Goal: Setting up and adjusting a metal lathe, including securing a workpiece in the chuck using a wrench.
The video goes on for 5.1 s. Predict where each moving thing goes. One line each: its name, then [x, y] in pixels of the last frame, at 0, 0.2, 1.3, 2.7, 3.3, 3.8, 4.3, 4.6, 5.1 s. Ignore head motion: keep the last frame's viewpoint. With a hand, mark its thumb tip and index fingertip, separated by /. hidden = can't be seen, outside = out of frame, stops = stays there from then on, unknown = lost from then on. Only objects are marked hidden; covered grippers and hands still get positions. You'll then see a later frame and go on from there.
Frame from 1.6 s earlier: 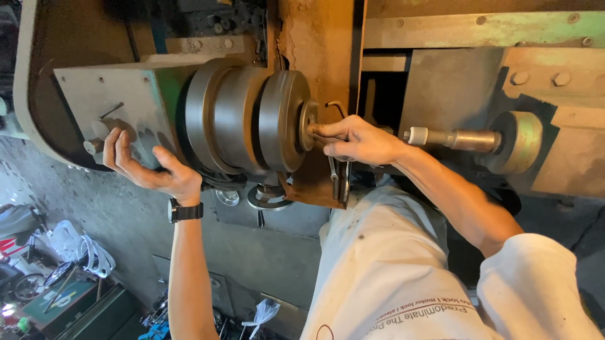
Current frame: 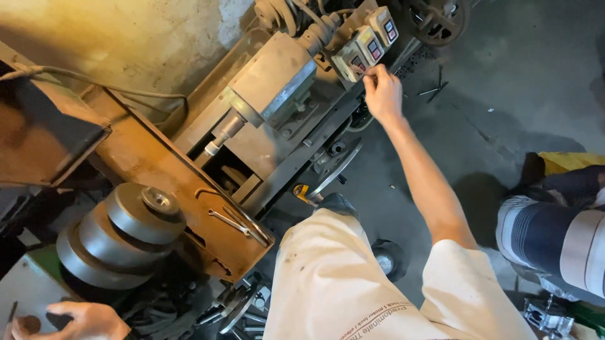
silver combination wrench: [230, 223] [230, 223] [222, 213] [190, 208] [192, 201] [195, 199] [197, 195] [201, 192] [179, 190]
metal workpiece with shiny ring end: hidden hidden hidden [150, 211] [148, 212] [138, 205] [133, 200] stops
left hand: [43, 307]/[24, 318] [40, 312]/[22, 314] [48, 279]/[30, 270] [38, 250]/[24, 245] [135, 219]/[128, 218] [128, 213]/[121, 213] [126, 209]/[119, 209] stops
right hand: [366, 76]/[366, 78] [326, 72]/[330, 75] [225, 223]/[218, 214] [190, 225]/[173, 211] [196, 212]/[173, 202] [202, 218]/[182, 198] [199, 205]/[179, 196] [199, 211]/[181, 192] [178, 199]/[147, 183]

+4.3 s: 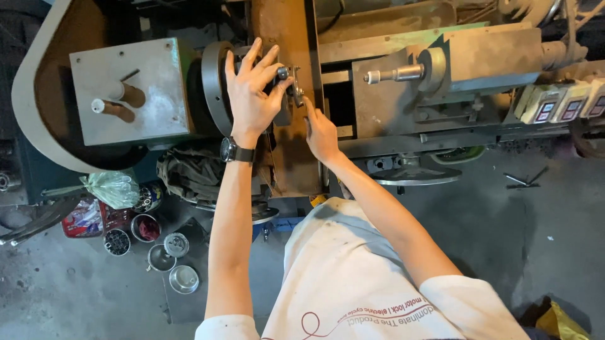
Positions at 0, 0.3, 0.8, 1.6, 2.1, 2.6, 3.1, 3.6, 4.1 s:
silver combination wrench: [307, 110] [316, 110] [304, 94] [310, 157] stops
metal workpiece with shiny ring end: [283, 73] [284, 76] [283, 75] [283, 76] [283, 76] [303, 129] [269, 257] [294, 339] outside
dark olive rag: [191, 174] [191, 174] [191, 174] [191, 174] [191, 174] [191, 174] [162, 218] [161, 226] outside
left hand: [291, 77]/[286, 71] [291, 78]/[285, 73] [289, 78]/[283, 70] [287, 79]/[282, 71] [286, 80]/[281, 73] [292, 136]/[293, 120] [275, 262]/[291, 262] outside/[294, 330] outside
right hand: [308, 119]/[306, 99] [311, 124]/[312, 97] [305, 101]/[301, 68] [305, 94]/[299, 81] [300, 83]/[301, 83] [320, 115]/[305, 122] [208, 233]/[180, 220] [102, 219]/[113, 215] [144, 309]/[134, 311]

